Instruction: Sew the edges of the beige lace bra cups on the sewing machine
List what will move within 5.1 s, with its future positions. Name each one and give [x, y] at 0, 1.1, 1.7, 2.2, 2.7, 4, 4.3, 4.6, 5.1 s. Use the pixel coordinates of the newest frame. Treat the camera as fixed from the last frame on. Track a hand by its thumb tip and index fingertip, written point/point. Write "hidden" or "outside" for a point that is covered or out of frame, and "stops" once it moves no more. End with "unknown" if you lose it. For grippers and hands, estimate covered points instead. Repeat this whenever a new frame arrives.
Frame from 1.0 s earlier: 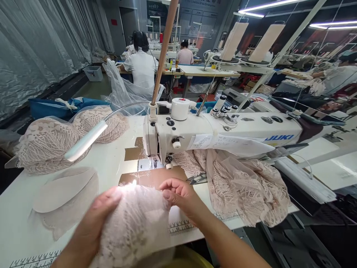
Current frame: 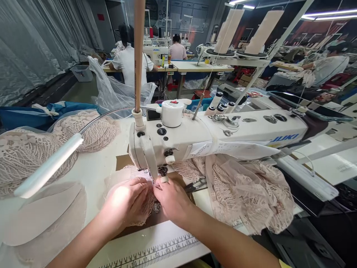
beige lace bra cup: [128, 192] [127, 186] [126, 180] [136, 225] [141, 224] [120, 204] [119, 202] stops
left hand: [150, 192]/[153, 195] [144, 186]/[148, 186] [141, 179]/[145, 175] [134, 229]/[154, 220] [147, 200]/[151, 184] [138, 198]/[136, 205] [141, 208]/[150, 203] [143, 208]/[153, 204] [141, 206]/[153, 202]
right hand: [162, 195]/[154, 193] [161, 190]/[151, 183] [161, 190]/[151, 183] [161, 190]/[152, 190] [163, 190]/[155, 187] [162, 194]/[153, 192] [171, 216]/[157, 212] [170, 218]/[156, 213] [169, 210]/[156, 207]

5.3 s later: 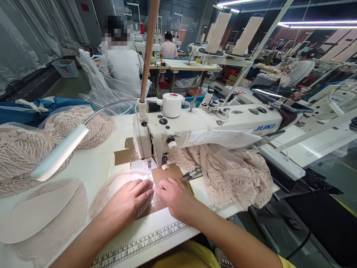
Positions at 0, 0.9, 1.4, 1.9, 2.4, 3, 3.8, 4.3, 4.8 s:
beige lace bra cup: [122, 191] [121, 188] [120, 175] [120, 171] [118, 167] [125, 189] [130, 193] [130, 194] [129, 190]
left hand: [144, 197]/[156, 192] [139, 190]/[151, 179] [137, 176]/[149, 170] [141, 177]/[153, 172] [142, 172]/[151, 167] [140, 175]/[143, 175] [146, 179]/[149, 176] [145, 185]/[149, 180] [143, 180]/[150, 174]
right hand: [168, 196]/[158, 195] [168, 195]/[162, 196] [164, 183]/[157, 184] [163, 179]/[152, 176] [161, 176]/[150, 172] [159, 175]/[151, 174] [159, 178]/[151, 176] [161, 179]/[153, 178] [160, 177]/[151, 173]

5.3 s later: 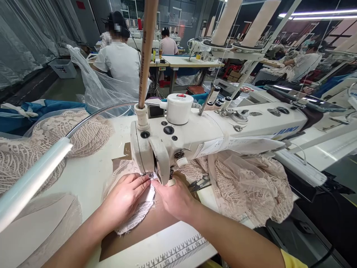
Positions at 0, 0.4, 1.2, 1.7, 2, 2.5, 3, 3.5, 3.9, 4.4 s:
beige lace bra cup: [128, 197] [127, 190] [124, 185] [124, 184] [124, 182] [120, 182] stops
left hand: [141, 190]/[152, 183] [143, 190]/[152, 186] [144, 197]/[150, 189] [146, 194]/[152, 187] [147, 194]/[153, 186] [146, 200]/[150, 186] [143, 190]/[144, 197] [140, 194]/[146, 194] [138, 203]/[145, 197] [145, 199]/[151, 195]
right hand: [164, 189]/[152, 182] [164, 190]/[154, 184] [162, 184]/[154, 181] [163, 191]/[154, 187] [163, 189]/[154, 182] [163, 186]/[154, 182] [154, 190]/[153, 188] [153, 188]/[154, 190] [152, 188]/[157, 194] [155, 203]/[157, 205]

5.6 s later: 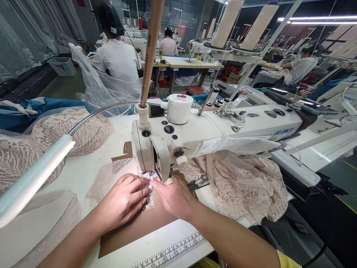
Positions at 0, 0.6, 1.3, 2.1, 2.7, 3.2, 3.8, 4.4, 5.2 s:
beige lace bra cup: [117, 179] [116, 178] [112, 167] [100, 174] stops
beige lace bra cup: [36, 229] [36, 229] [36, 229] outside [134, 226] [137, 224] [135, 220] [130, 217] [127, 216]
left hand: [145, 198]/[153, 191] [144, 189]/[152, 184] [131, 173]/[133, 167] outside [138, 184]/[138, 180] [145, 190]/[149, 189] [147, 192]/[150, 180] [147, 195]/[152, 189] [148, 186]/[148, 190]
right hand: [162, 188]/[153, 185] [160, 187]/[151, 178] [160, 186]/[151, 184] [162, 187]/[152, 187] [154, 206]/[159, 210] [159, 192]/[157, 192] [155, 192]/[153, 186] [163, 187]/[157, 190] [160, 188]/[165, 197]

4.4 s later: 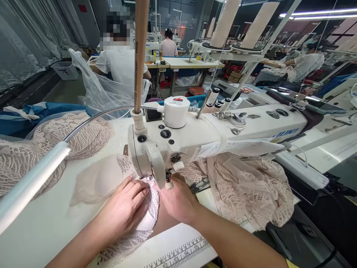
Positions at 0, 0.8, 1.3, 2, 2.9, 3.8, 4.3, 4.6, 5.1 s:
beige lace bra cup: [129, 222] [126, 221] [126, 222] [124, 219] [121, 210] [122, 208] [126, 204] [126, 201] [128, 196]
left hand: [146, 200]/[152, 193] [147, 191]/[147, 194] [147, 191]/[147, 196] [145, 191]/[146, 193] [147, 197]/[156, 191] [146, 194]/[154, 187] [145, 192]/[152, 189] [145, 190]/[147, 192] [142, 190]/[144, 189]
right hand: [163, 190]/[157, 194] [160, 191]/[165, 201] [159, 186]/[158, 194] [158, 195]/[153, 192] [160, 190]/[153, 187] [161, 187]/[154, 184] [161, 189]/[152, 184] [162, 190]/[152, 185] [160, 187]/[151, 181]

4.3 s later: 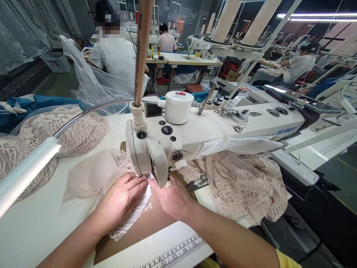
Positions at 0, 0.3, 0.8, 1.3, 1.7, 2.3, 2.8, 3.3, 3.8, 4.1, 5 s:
beige lace bra cup: [123, 203] [123, 200] [125, 195] [124, 192] [124, 190] [123, 188] [124, 191] stops
left hand: [143, 191]/[150, 187] [143, 188]/[145, 191] [140, 189]/[142, 187] [139, 197]/[149, 189] [141, 199]/[149, 189] [144, 199]/[148, 186] [136, 204]/[139, 203] [134, 208]/[139, 203] [135, 199]/[128, 211] [133, 208]/[138, 212] [137, 210]/[148, 205]
right hand: [160, 187]/[150, 182] [161, 188]/[150, 183] [159, 185]/[149, 179] [161, 192]/[151, 190] [161, 190]/[151, 184] [162, 190]/[151, 182] [160, 201]/[151, 203] [159, 206]/[153, 209] [158, 205]/[153, 209] [159, 206]/[155, 209] [154, 215]/[151, 212]

